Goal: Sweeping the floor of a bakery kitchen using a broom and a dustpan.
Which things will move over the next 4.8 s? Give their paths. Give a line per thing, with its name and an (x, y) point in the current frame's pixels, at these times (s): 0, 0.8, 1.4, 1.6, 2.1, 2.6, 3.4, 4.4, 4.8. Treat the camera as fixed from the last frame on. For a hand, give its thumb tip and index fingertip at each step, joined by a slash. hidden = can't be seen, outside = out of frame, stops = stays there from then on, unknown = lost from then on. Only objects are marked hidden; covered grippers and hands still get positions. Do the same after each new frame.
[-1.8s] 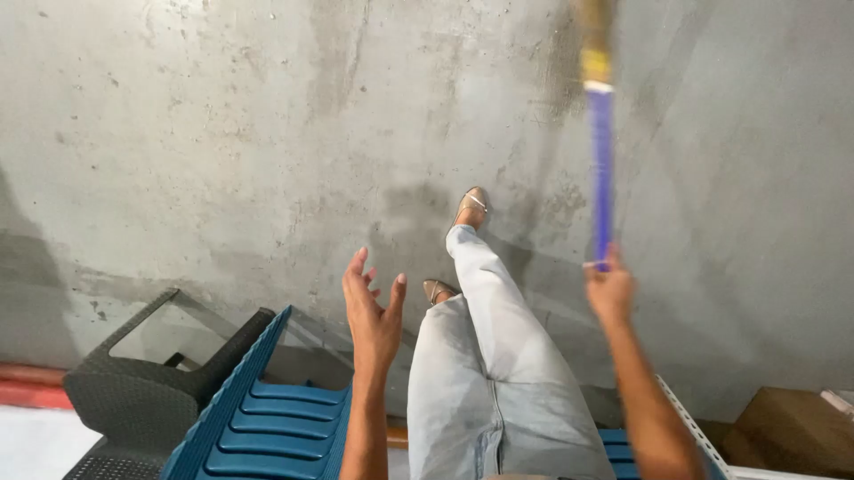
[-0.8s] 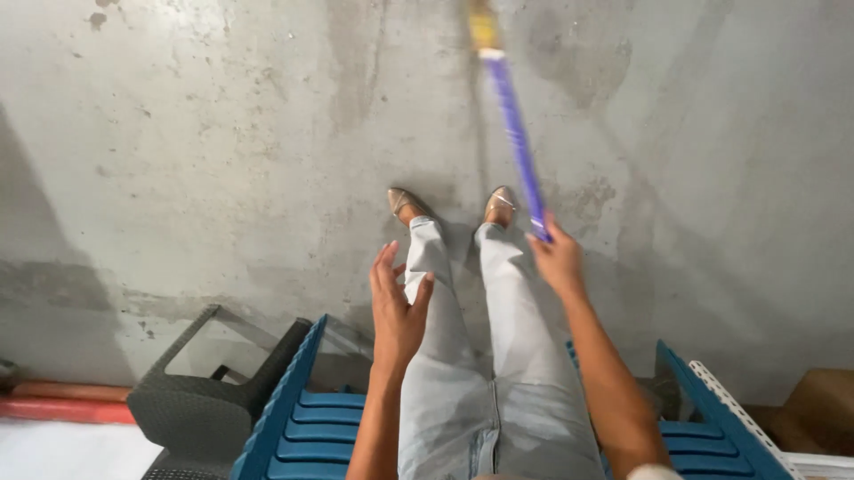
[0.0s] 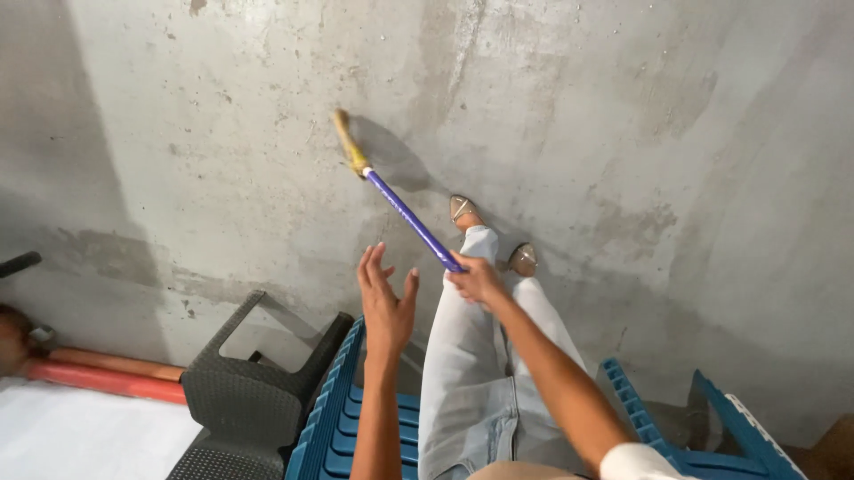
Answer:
purple-handled grass broom: (380, 185) (643, 68) (776, 13) outside outside outside outside outside outside
left hand: (415, 274)/(381, 245) (472, 157)/(475, 153) (584, 63)/(587, 62) (594, 60)/(596, 62) (620, 49)/(620, 49) outside outside outside outside
right hand: (448, 278)/(446, 251) (596, 171)/(602, 161) (731, 182)/(735, 180) outside (605, 73)/(612, 57) (823, 36)/(853, 3) outside (482, 20)/outside (699, 73)/(705, 75)

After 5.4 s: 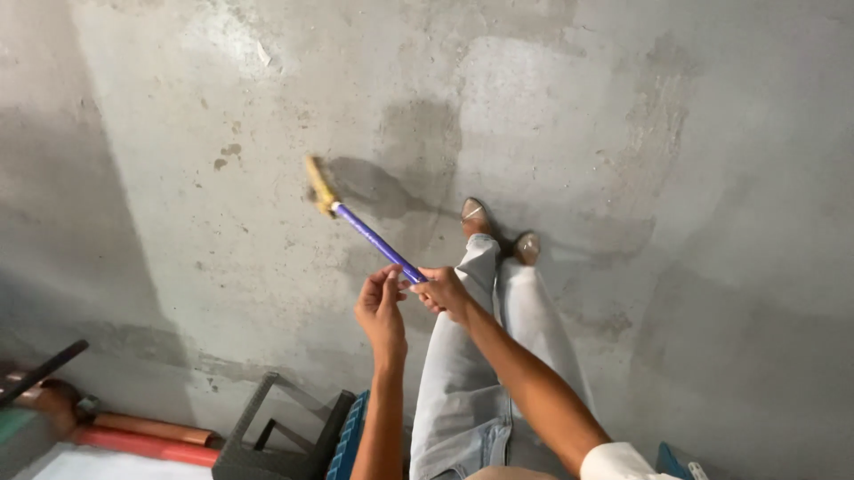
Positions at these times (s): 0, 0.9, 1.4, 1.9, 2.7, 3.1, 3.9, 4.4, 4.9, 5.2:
purple-handled grass broom: (348, 217) (632, 48) outside outside outside outside (674, 62) (321, 49) (606, 77) (449, 116)
left hand: (390, 275)/(394, 268) (535, 152)/(539, 150) (520, 126)/(523, 125) (549, 141)/(549, 138) (466, 154)/(470, 150) (383, 185)/(387, 181) (355, 187)/(360, 181) (334, 195)/(340, 190) (329, 206)/(335, 200) (329, 221)/(334, 216)
right hand: (414, 286)/(411, 274) (590, 169)/(599, 164) (685, 122)/(700, 98) (720, 93)/(732, 85) (775, 34)/(778, 33) (561, 44)/(563, 33) (652, 118)/(660, 114) (377, 147)/(378, 133) (611, 155)/(614, 149) (462, 188)/(467, 187)

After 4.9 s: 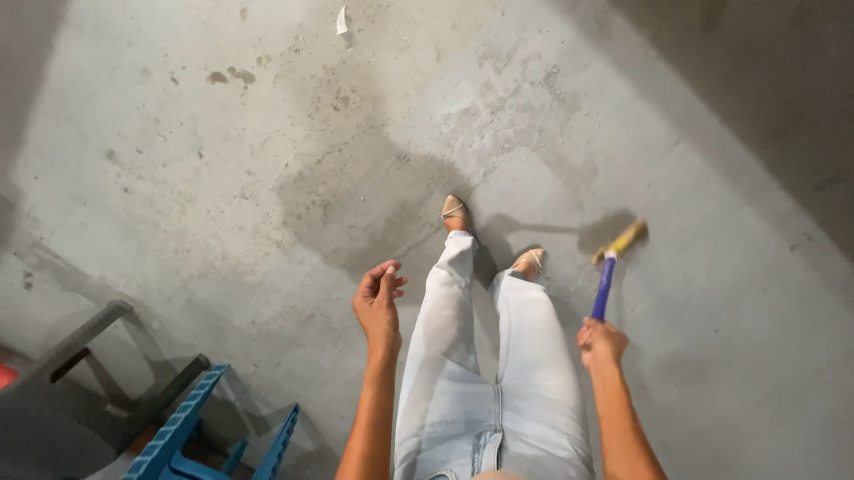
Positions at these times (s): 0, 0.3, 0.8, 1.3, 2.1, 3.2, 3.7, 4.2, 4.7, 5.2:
purple-handled grass broom: (608, 265) (490, 215) (472, 123) (667, 216) (815, 255) outside (796, 210) (769, 147) (767, 255) (734, 66)
left hand: (389, 270)/(393, 264) (378, 279)/(383, 274) (382, 264)/(385, 258) (419, 249)/(440, 257) (737, 237)/(714, 212) outside outside outside outside outside
right hand: (583, 321)/(585, 315) (467, 276)/(472, 278) (521, 288)/(535, 262) (617, 259)/(626, 262) (725, 347)/(756, 340) (796, 332)/(824, 323) (734, 253)/(753, 247) (706, 287)/(738, 267) (683, 287)/(684, 292) (690, 238)/(696, 226)

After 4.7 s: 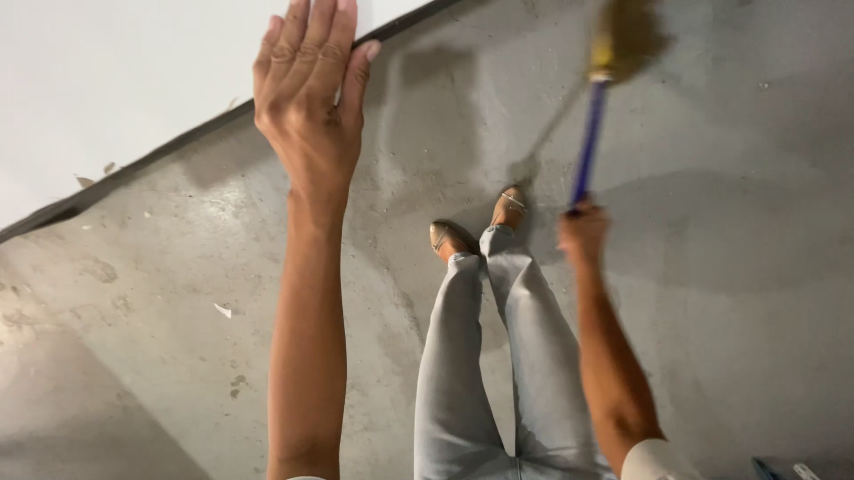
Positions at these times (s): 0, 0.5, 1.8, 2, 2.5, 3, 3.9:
purple-handled grass broom: (598, 96) (307, 129) (307, 16) outside (183, 242) (396, 128) (326, 212)
left hand: (369, 40)/(350, 4) (372, 96)/(353, 39) (347, 360)/(327, 360) (386, 400)/(375, 398) (352, 444)/(345, 439) (351, 450)/(347, 443) (342, 464)/(340, 457)
right hand: (568, 213)/(575, 214) (468, 232)/(462, 216) (459, 83)/(445, 44) outside (258, 233)/(254, 228) (428, 147)/(428, 144) (413, 259)/(411, 248)

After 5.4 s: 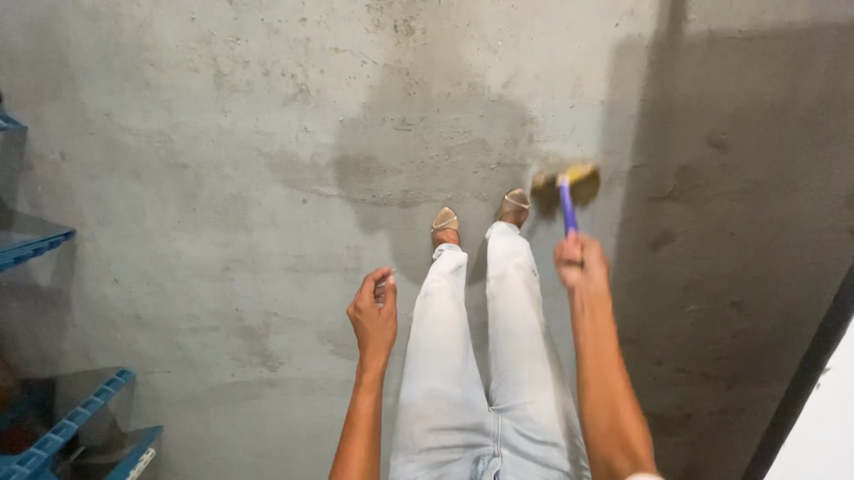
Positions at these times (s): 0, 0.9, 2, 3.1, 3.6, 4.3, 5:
purple-handled grass broom: (564, 193) (470, 260) (474, 247) (408, 276) outside (380, 210) (297, 203)
left hand: (391, 278)/(388, 270) (492, 251)/(486, 244) (466, 290)/(462, 284) (444, 283)/(456, 271) (450, 298)/(464, 285) (338, 315)/(359, 297) (312, 310)/(337, 293)
right hand: (575, 238)/(574, 236) (562, 279)/(541, 260) (581, 269)/(565, 255) (487, 283)/(470, 271) outside (463, 203)/(455, 197) (443, 222)/(423, 204)

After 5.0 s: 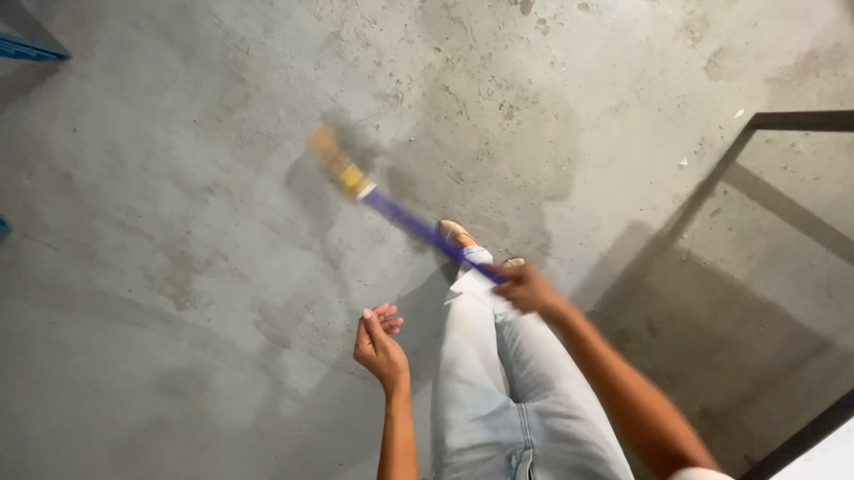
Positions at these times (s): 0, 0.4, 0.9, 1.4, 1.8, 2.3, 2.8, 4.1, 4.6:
purple-handled grass broom: (382, 204) (378, 193) (561, 69) (300, 200) outside (280, 50) outside outside outside
left hand: (364, 311)/(386, 304) (345, 310)/(367, 302) (353, 308)/(376, 300) (304, 288)/(330, 277) (316, 199)/(343, 196) (324, 123)/(353, 125) (302, 148)/(331, 150) (96, 103)/(137, 107) (82, 82)/(126, 88)
right hand: (496, 294)/(484, 269) (453, 237)/(446, 225) (577, 173)/(574, 184) (372, 218)/(366, 203) (661, 67)/(658, 69) (397, 139)/(394, 112) (571, 36)/(561, 37) outside (256, 20)/(264, 7)

